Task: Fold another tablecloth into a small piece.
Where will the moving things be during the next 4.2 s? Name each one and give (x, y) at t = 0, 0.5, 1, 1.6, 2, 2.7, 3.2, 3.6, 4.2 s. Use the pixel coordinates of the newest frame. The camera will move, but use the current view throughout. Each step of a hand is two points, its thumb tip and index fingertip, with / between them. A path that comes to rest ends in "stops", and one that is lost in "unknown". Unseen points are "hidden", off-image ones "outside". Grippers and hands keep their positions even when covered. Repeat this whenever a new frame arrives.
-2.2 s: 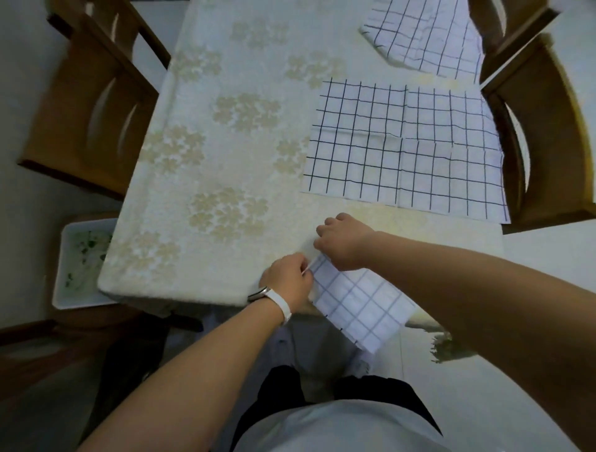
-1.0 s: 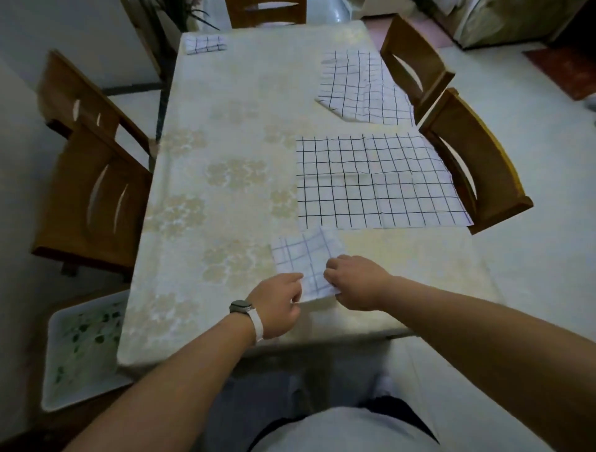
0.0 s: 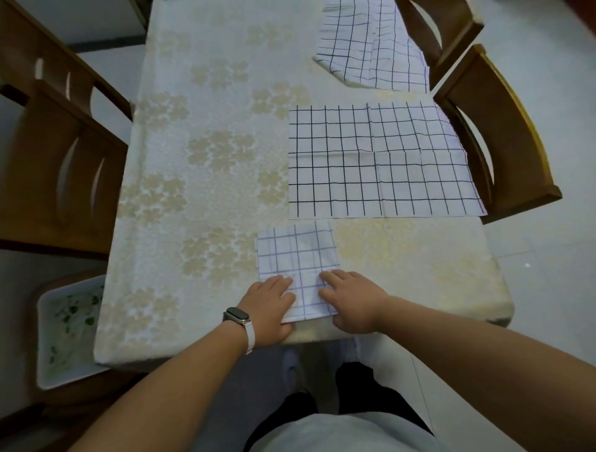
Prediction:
white cloth with pale blue grid: (298, 268) (297, 251) (296, 239) (294, 240) (296, 241) (298, 242) (293, 262) (298, 290) (299, 289)
left hand: (291, 325)/(289, 300) (273, 259)/(276, 263) (266, 229)/(268, 230) (287, 264)/(283, 243) (288, 268)/(286, 240) (283, 237)/(282, 235) (281, 298)/(282, 299) (289, 338)/(293, 336) (277, 329)/(288, 289)
right hand: (330, 316)/(318, 287) (329, 259)/(327, 252) (324, 231)/(319, 219) (309, 257)/(307, 238) (306, 257)/(309, 233) (313, 225)/(317, 223) (294, 233)/(290, 230) (287, 251)/(282, 241) (310, 285)/(297, 280)

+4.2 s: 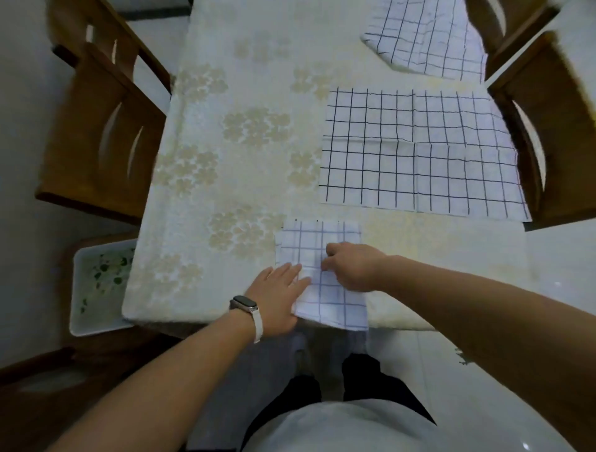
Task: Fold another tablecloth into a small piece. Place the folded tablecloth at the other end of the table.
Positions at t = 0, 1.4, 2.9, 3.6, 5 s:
white cloth with pale blue grid: (321, 274) (322, 248) (320, 250) (319, 249) (342, 261)
left hand: (296, 310)/(310, 272) (291, 251)/(289, 258) (315, 267)/(318, 234) (291, 245)/(279, 238) (308, 255)/(312, 256)
right hand: (333, 272)/(320, 265) (354, 266)/(364, 278) (328, 261)/(329, 230) (345, 249)/(356, 229) (368, 267)/(368, 256)

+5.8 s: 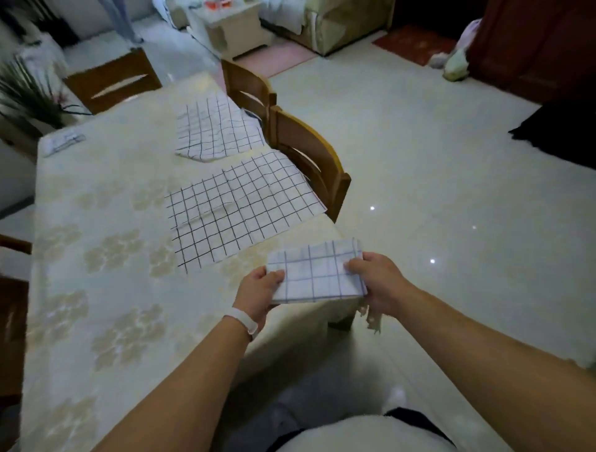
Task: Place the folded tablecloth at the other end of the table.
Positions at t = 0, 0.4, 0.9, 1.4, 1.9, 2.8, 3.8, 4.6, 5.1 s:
white cloth with pale blue grid: (316, 272) (433, 244) (499, 212) (481, 145) (449, 111) (413, 63) (310, 38) (273, 14) (241, 14)
left hand: (282, 274)/(286, 272) (402, 239)/(403, 238) (471, 203)/(472, 203) (456, 139)/(458, 138) (427, 108)/(430, 107) (397, 64)/(393, 66) (299, 45)/(296, 44) (267, 19)/(264, 16) (234, 19)/(231, 18)
right hand: (344, 261)/(345, 258) (463, 244)/(457, 240) (530, 221)/(528, 217) (509, 150)/(505, 147) (472, 112)/(467, 112) (432, 59)/(426, 59) (325, 31)/(321, 28) (285, 10)/(281, 8) (251, 10)/(247, 7)

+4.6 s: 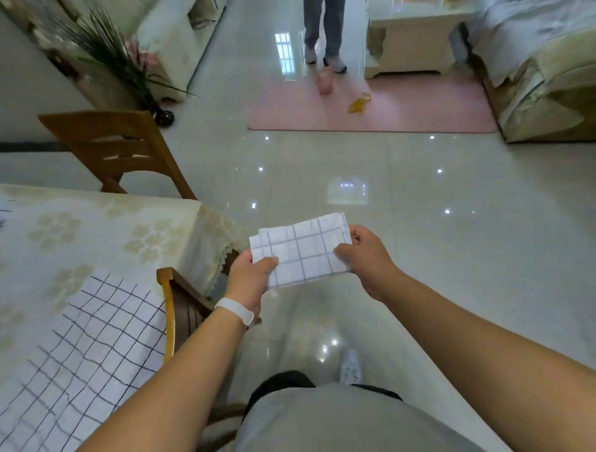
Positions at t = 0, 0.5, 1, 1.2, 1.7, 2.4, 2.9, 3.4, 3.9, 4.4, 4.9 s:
white cloth with pale blue grid: (302, 250) (268, 178) (217, 103) (201, 95) (181, 67) (135, 36) (74, 39) (43, 71) (9, 70) outside outside
left hand: (275, 259)/(275, 248) (247, 185)/(245, 178) (200, 112)/(198, 106) (183, 104)/(180, 99) (166, 74)/(162, 70) (120, 41)/(112, 39) (55, 43)/(48, 47) (30, 78)/(21, 81) outside outside outside
right hand: (338, 250)/(335, 237) (297, 175)/(293, 165) (240, 99)/(236, 92) (225, 90)/(220, 82) (202, 62)/(196, 56) (154, 31)/(147, 25) (91, 30)/(85, 26) (56, 60)/(48, 61) (19, 61)/(8, 64) outside outside

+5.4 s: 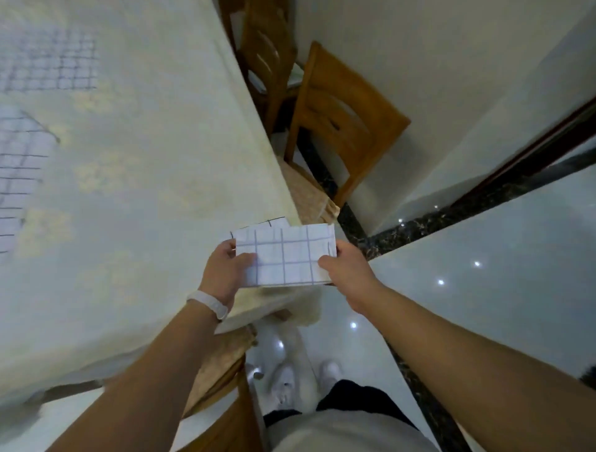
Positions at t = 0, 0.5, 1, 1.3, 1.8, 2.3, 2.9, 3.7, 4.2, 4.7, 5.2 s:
white cloth with pale blue grid: (285, 255) (256, 251) (255, 254) (257, 252) (259, 255) (255, 250) (255, 250) (255, 250) hidden hidden hidden
left hand: (258, 256)/(255, 244) (230, 252)/(224, 247) (227, 250)/(213, 250) (230, 249)/(218, 242) (255, 261)/(246, 245) (252, 258)/(241, 241) (175, 356)/(151, 343) outside unknown
right hand: (320, 258)/(316, 243) (290, 238)/(288, 233) (289, 241)/(290, 236) (291, 238)/(291, 225) (283, 252)/(274, 239) (278, 242)/(267, 233) (206, 309)/(190, 300) outside unknown

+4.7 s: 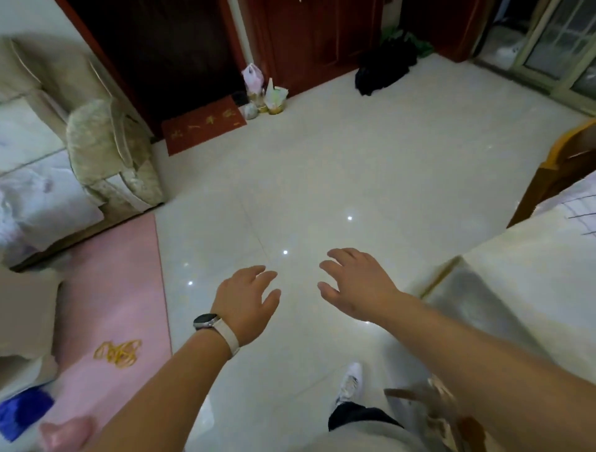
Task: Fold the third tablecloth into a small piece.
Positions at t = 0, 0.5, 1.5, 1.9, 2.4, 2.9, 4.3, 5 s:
left hand: (276, 289)/(273, 272) (316, 189)/(313, 182) (360, 89)/(365, 86) (420, 70)/(423, 68) (515, 40)/(520, 38) (567, 18)/(568, 27) outside outside
right hand: (322, 283)/(327, 271) (350, 194)/(354, 184) (386, 99)/(397, 98) (448, 78)/(456, 79) (543, 50)/(552, 54) (587, 28)/outside outside outside

